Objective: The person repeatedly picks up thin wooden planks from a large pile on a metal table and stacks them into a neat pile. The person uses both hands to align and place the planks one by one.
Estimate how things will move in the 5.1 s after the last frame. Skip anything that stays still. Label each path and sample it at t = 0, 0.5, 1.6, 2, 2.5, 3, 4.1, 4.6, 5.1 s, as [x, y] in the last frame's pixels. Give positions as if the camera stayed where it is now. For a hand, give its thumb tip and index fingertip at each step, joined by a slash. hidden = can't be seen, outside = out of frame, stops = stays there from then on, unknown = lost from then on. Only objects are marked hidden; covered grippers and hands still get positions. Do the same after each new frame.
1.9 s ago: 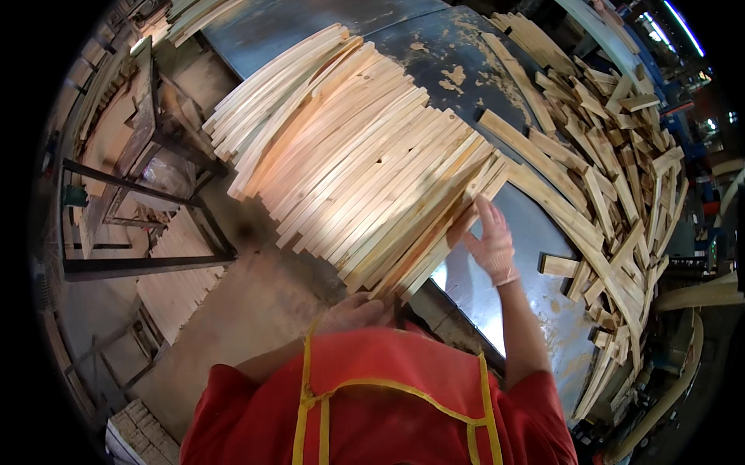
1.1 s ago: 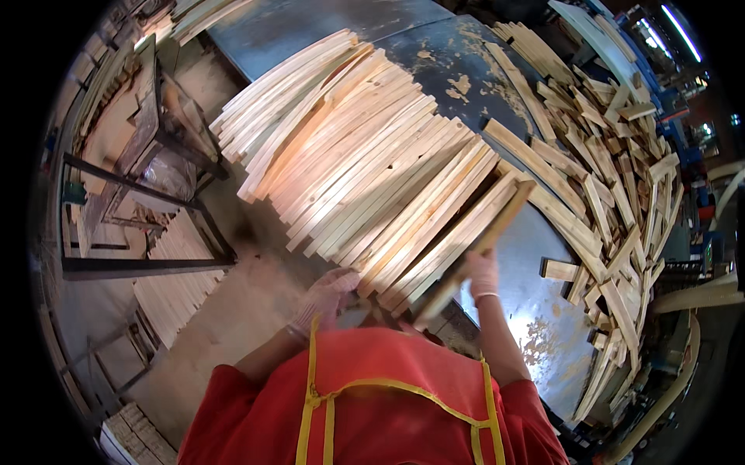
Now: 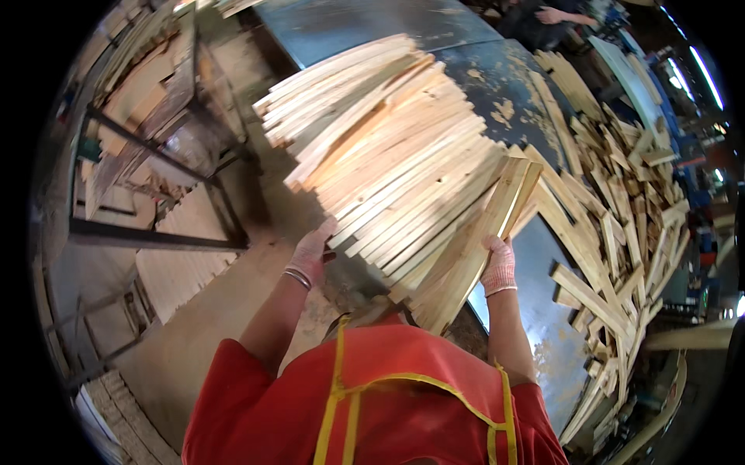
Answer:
row of stacked wooden planks: [407, 186] [407, 186] [407, 186] [407, 186] [407, 186] [407, 186] [426, 194] [399, 138] [366, 93]
brownish wooden plank: [495, 238] [491, 258] hidden hidden hidden hidden hidden hidden hidden
left hand: [329, 219]/[335, 224] [333, 146]/[351, 176] [386, 228]/[369, 170] [399, 220]/[388, 170] [446, 237]/[442, 213] [456, 218]/[457, 198] [434, 223]/[439, 190] [389, 162]/[395, 137] [340, 97]/[349, 73]
right hand: [484, 240]/[494, 222] [469, 261]/[496, 253] [413, 205]/[429, 202] [508, 164]/[512, 157] [521, 153]/[517, 143] [531, 203]/[529, 194] [464, 255]/[463, 258] [422, 192]/[417, 195] [387, 123]/[395, 127]

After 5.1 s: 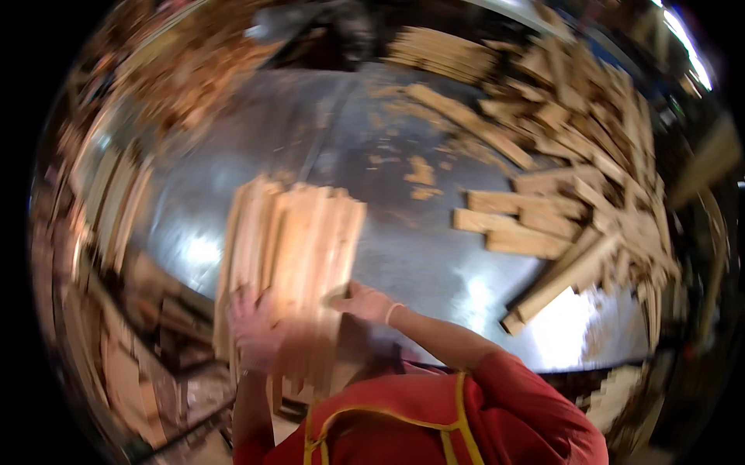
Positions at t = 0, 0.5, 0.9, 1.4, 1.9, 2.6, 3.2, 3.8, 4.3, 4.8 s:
row of stacked wooden planks: [291, 273] [279, 275] [298, 291] stops
long curved wooden plank: [559, 282] [529, 274] [445, 272] [348, 288] hidden hidden hidden hidden hidden hidden
thin wooden plank: [576, 273] [578, 257] [468, 272] [359, 292] hidden hidden hidden hidden hidden hidden
light wooden plank: [530, 243] [530, 243] [530, 243] [492, 228] [365, 273] [355, 298] [355, 298] hidden hidden hidden
tan wooden plank: hidden hidden hidden hidden [579, 225] [579, 219] [526, 299] [385, 277] [356, 286] [356, 286]
yellowish wooden plank: hidden hidden hidden hidden [504, 228] [504, 228] [504, 228] [504, 228] [504, 228] [463, 299]
left hand: [282, 323]/[265, 292] [315, 307]/[297, 274] [422, 336]/[401, 304] [359, 343]/[337, 320] [366, 347]/[352, 319] [454, 337]/[451, 304] [466, 356]/[460, 321] [386, 362]/[355, 339] [404, 349]/[384, 321] [494, 321]/[496, 299]
right hand: [337, 305]/[344, 290] [538, 270]/[541, 266] [444, 328]/[439, 311] [510, 251]/[514, 221] [374, 292]/[377, 284] [550, 239]/[545, 209] [531, 318]/[526, 312] [380, 316]/[388, 294] [551, 235]/[557, 196] [519, 307]/[509, 278]

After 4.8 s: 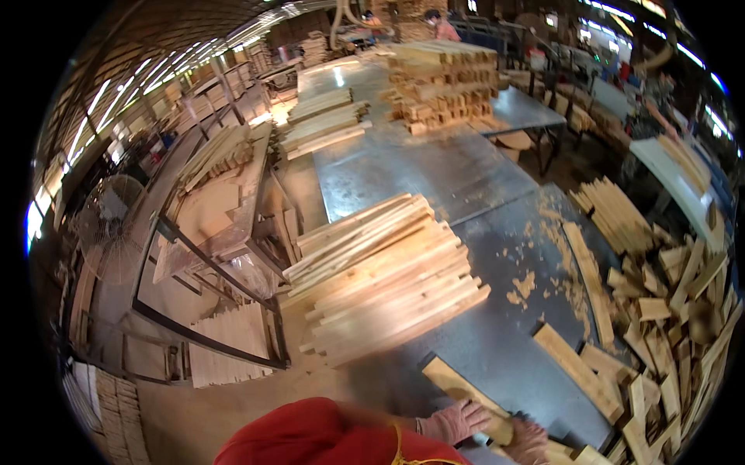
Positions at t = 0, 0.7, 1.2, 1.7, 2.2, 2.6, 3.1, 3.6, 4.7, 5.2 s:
yellowish wooden plank: [468, 398] [435, 351] [422, 332] [422, 332] hidden hidden hidden hidden hidden hidden
yellowish wooden plank: [589, 440] [589, 440] [589, 440] [489, 397] [467, 365] [433, 337] [416, 347] hidden hidden hidden
thin wooden plank: hidden hidden [581, 413] [568, 390] [475, 368] [440, 336] [423, 349] [423, 349] hidden hidden
tan wooden plank: hidden hidden [544, 450] [544, 450] [544, 450] [544, 450] [523, 444] [482, 396] [436, 339] hidden
light wooden plank: hidden hidden hidden hidden [582, 423] [582, 423] [582, 423] [580, 377] [436, 340] hidden
left hand: [468, 431]/[488, 419] [368, 400]/[373, 380] [406, 408]/[423, 381] [447, 397]/[458, 366] [413, 418]/[413, 399] [389, 384]/[394, 356] [422, 409]/[439, 383] [436, 418]/[443, 390] [408, 365]/[408, 342] [489, 346]/[492, 321]
right hand: [496, 444]/[513, 415] [426, 362]/[452, 344] [523, 420]/[540, 412] [567, 435]/[589, 420] [434, 395]/[449, 392] [411, 361]/[416, 349] [499, 444]/[504, 424] [572, 402]/[595, 381] [500, 291]/[504, 280] [437, 376]/[442, 369]

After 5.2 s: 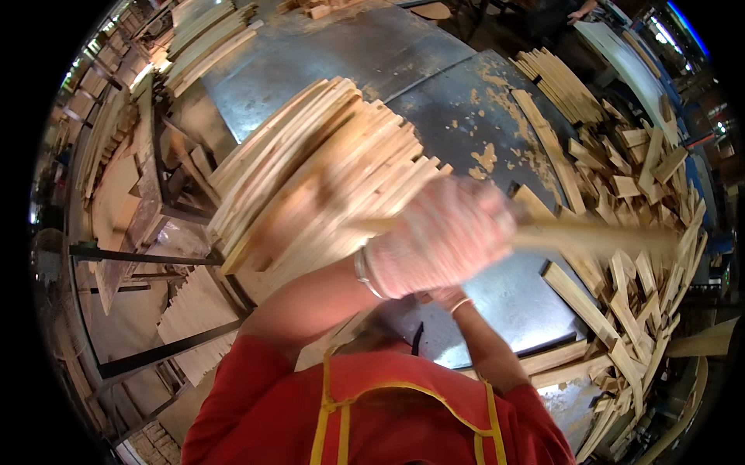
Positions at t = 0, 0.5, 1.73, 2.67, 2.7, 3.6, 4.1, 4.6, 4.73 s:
slim wooden plank: [512, 236] [290, 188] hidden hidden hidden hidden hidden hidden hidden
reddish wooden plank: hidden [429, 267] [400, 272] stops
pale wooden plank: hidden hidden [402, 242] [346, 209] [338, 203] [275, 161] [305, 111] [265, 163] [265, 162]
curved wooden plank: [580, 302] [580, 302] [533, 323] [418, 256] [411, 253] [369, 235] [370, 226] [367, 231] [366, 222]
left hand: [492, 250]/[490, 219] [277, 224]/[287, 211] [355, 304]/[343, 275] [288, 295]/[282, 274] [283, 287]/[277, 267] [234, 218]/[230, 210] [281, 174]/[270, 161] [258, 180]/[251, 158] [255, 193]/[243, 169]
right hand: [416, 278]/[417, 267] [439, 256]/[440, 262] [536, 306]/[559, 303] [425, 263]/[441, 227] [424, 253]/[438, 217] [371, 114]/[373, 99] [384, 172]/[395, 146] [350, 225]/[376, 190] [350, 212]/[377, 181]

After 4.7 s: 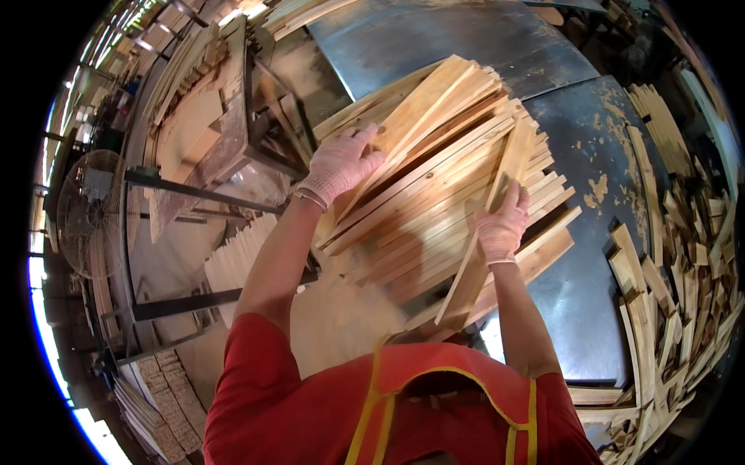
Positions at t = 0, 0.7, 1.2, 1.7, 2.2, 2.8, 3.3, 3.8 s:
row of stacked wooden planks: [436, 180] [436, 180] [436, 180] [436, 180] [454, 186] [449, 169] [419, 108] [413, 87]
reddish wooden plank: [526, 267] [526, 267] [526, 267] [526, 267] [496, 266] hidden hidden hidden
curved wooden plank: [491, 221] [463, 209] hidden hidden hidden hidden hidden hidden
thin wooden plank: hidden [625, 282] [592, 238] [541, 306] [511, 268] hidden hidden hidden
left hand: [381, 158]/[368, 127] [406, 216]/[408, 178] [451, 280]/[470, 243] [487, 349]/[505, 325] [422, 229]/[413, 188] [401, 184]/[392, 138] [351, 96]/[348, 73] [340, 87]/[342, 52]
right hand: [475, 204]/[507, 181] [592, 269]/[616, 251] [587, 309]/[601, 287] [529, 319]/[562, 301] [486, 284]/[497, 267] [487, 272]/[480, 268] [434, 185]/[428, 180] [561, 249]/[583, 257]

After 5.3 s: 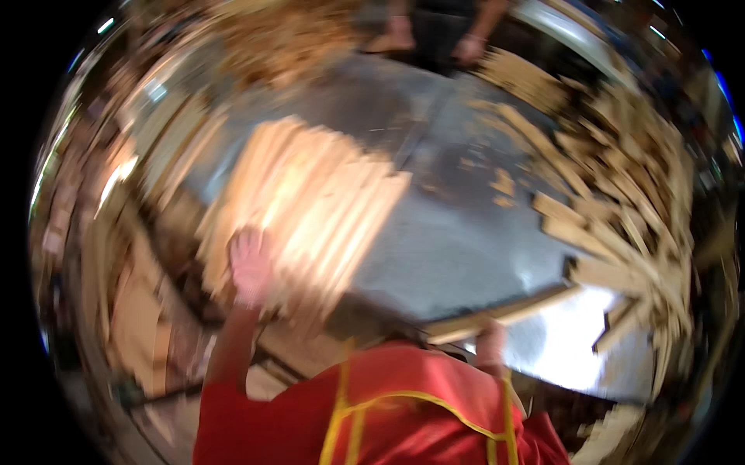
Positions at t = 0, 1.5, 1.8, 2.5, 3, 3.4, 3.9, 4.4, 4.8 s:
bunch of wooden planks: hidden [619, 271] [605, 262] [416, 252] [414, 241] [404, 258] [404, 258] hidden hidden
light wooden plank: hidden hidden hidden [497, 248] [497, 248] [505, 232] [509, 262] [406, 264] [346, 249]
tan wooden plank: hidden hidden hidden [521, 269] [521, 269] [521, 269] [516, 272] [415, 267] [379, 264]
long tan wooden plank: [575, 326] [575, 326] [575, 326] [575, 326] [575, 326] [589, 321] [481, 282] [403, 258] [378, 258]
left hand: [277, 256]/[271, 234] [573, 253]/[576, 235] [553, 260]/[548, 259] [379, 309]/[367, 274] [393, 284]/[393, 247] [457, 294]/[454, 258] [482, 332]/[476, 301] [385, 356]/[370, 328] [323, 338]/[324, 326]
right hand: [476, 326]/[476, 325] [595, 267]/[592, 271] [580, 268]/[571, 258] [382, 309]/[376, 303] [604, 297]/[615, 299] [615, 317]/[621, 319] [502, 328]/[501, 306] [401, 298]/[415, 294] [378, 303]/[386, 286]

